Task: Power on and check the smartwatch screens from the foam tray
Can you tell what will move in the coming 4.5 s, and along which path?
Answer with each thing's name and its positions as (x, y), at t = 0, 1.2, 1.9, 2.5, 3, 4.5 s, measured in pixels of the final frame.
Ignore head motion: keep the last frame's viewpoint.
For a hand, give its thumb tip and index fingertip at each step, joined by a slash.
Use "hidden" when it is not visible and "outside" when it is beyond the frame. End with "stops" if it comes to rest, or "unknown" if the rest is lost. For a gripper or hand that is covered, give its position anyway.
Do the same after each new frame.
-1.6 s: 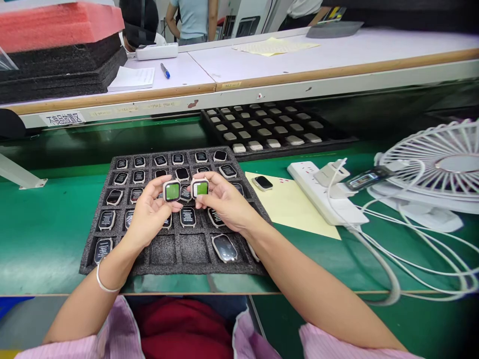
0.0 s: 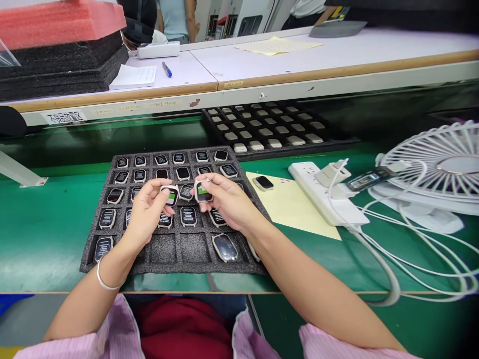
silver smartwatch: (170, 195) (165, 248) stops
silver smartwatch: (204, 190) hidden (191, 247) stops
silver smartwatch: (225, 247) (226, 250) (170, 189) (156, 191) (160, 193) (162, 193)
silver smartwatch: (254, 251) (257, 248) (222, 211) (181, 192) (183, 194) (185, 194)
left hand: (172, 189)/(170, 184) (231, 256)/(214, 243) (176, 177)/(177, 171) (166, 195)/(162, 176) (170, 198)/(167, 181) (172, 198)/(168, 180)
right hand: (200, 182)/(197, 181) (264, 245)/(268, 242) (226, 202)/(212, 193) (189, 195)/(180, 178) (193, 198)/(181, 181) (194, 200)/(183, 180)

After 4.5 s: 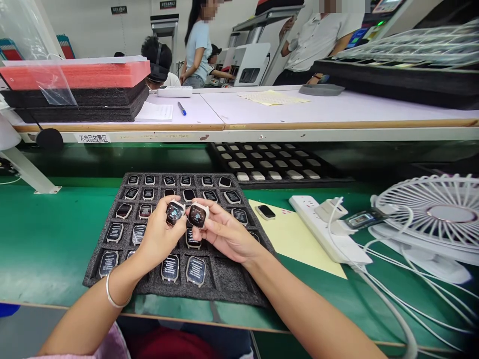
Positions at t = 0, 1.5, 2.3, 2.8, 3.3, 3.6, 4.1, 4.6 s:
silver smartwatch: (174, 211) (174, 211) (181, 213) (182, 213) stops
left hand: (182, 217)/(179, 200) (186, 214)/(179, 200) (185, 214)/(181, 202) (185, 217)/(182, 202) (185, 216)/(181, 203) (187, 212)/(184, 205) stops
right hand: (204, 221)/(194, 202) (203, 216)/(191, 202) (200, 218)/(195, 204) (199, 217)/(195, 204) (199, 223)/(194, 201) (201, 212)/(197, 206) (200, 216)/(197, 208) (202, 219)/(197, 207)

